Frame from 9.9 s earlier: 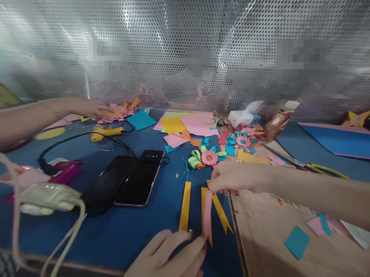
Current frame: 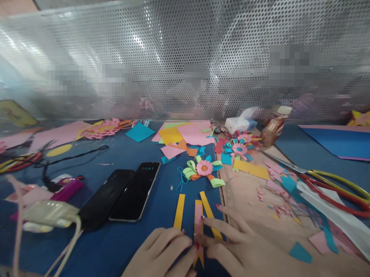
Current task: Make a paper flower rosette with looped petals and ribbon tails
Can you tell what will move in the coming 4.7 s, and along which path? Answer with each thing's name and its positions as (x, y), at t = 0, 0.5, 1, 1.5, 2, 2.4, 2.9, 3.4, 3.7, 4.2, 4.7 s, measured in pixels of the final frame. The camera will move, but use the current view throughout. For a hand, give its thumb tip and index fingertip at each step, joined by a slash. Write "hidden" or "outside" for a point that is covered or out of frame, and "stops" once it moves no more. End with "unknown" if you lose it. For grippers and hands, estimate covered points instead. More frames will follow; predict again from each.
left hand: (195, 261)/(197, 250) (199, 265)/(199, 248) (199, 262)/(201, 247) (193, 255)/(202, 242) (196, 260)/(200, 241) (200, 267)/(201, 241) (199, 229)/(201, 210) (181, 219)/(202, 212) (178, 213)/(202, 213) (178, 215)/(204, 209) (176, 216)/(203, 211)
right hand: (217, 257)/(206, 260) (215, 240)/(203, 230) (216, 235)/(201, 220) (217, 227)/(197, 210) (220, 220)/(200, 211) (223, 220)/(200, 210) (234, 218)/(211, 208) (211, 223)/(202, 218) (209, 222)/(200, 216) (198, 236)/(202, 234) (205, 235)/(201, 232)

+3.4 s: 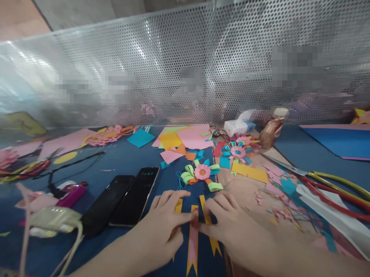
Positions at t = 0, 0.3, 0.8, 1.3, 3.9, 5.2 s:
pink paper ribbon strip: (194, 237) (194, 237) (193, 236) (194, 237) (195, 226) (193, 227)
left hand: (177, 224)/(198, 216) (175, 218)/(199, 218) (175, 220)/(201, 213) (172, 221)/(199, 215) (194, 224)/(202, 202) (197, 231)/(202, 204)
right hand: (207, 228)/(198, 223) (205, 227)/(197, 220) (193, 241)/(198, 240) (201, 241)/(197, 238) (210, 219)/(200, 221) (212, 219)/(201, 217)

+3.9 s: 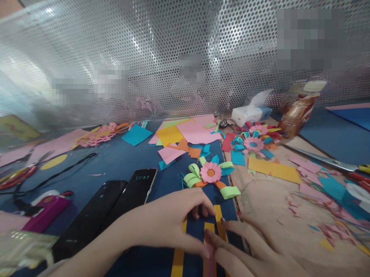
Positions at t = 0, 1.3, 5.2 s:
pink paper ribbon strip: (209, 260) (207, 266) (209, 274)
left hand: (208, 257)/(216, 219) (213, 270)/(216, 222) (220, 257)/(215, 229)
right hand: (234, 253)/(216, 250) (242, 264)/(217, 245) unknown

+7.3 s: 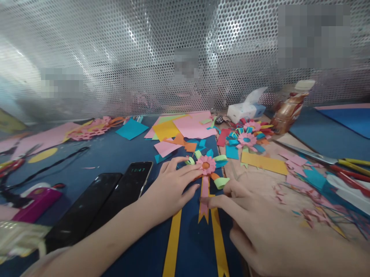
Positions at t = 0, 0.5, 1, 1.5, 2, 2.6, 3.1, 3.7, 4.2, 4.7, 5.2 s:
left hand: (196, 185)/(205, 172) (196, 184)/(206, 174) (197, 186)/(207, 173) (197, 186)/(207, 172) (198, 186)/(207, 172) (199, 187)/(207, 171) (193, 184)/(208, 180) (195, 188)/(209, 189) (191, 179)/(196, 176) stops
right hand: (236, 224)/(215, 215) (235, 213)/(212, 209) (231, 211)/(213, 207) (224, 212)/(204, 204) (221, 214)/(205, 208) (222, 218)/(205, 211) (235, 190)/(216, 181) (226, 192)/(212, 187) (231, 189)/(213, 179) (237, 178)/(224, 168) (228, 179)/(225, 168)

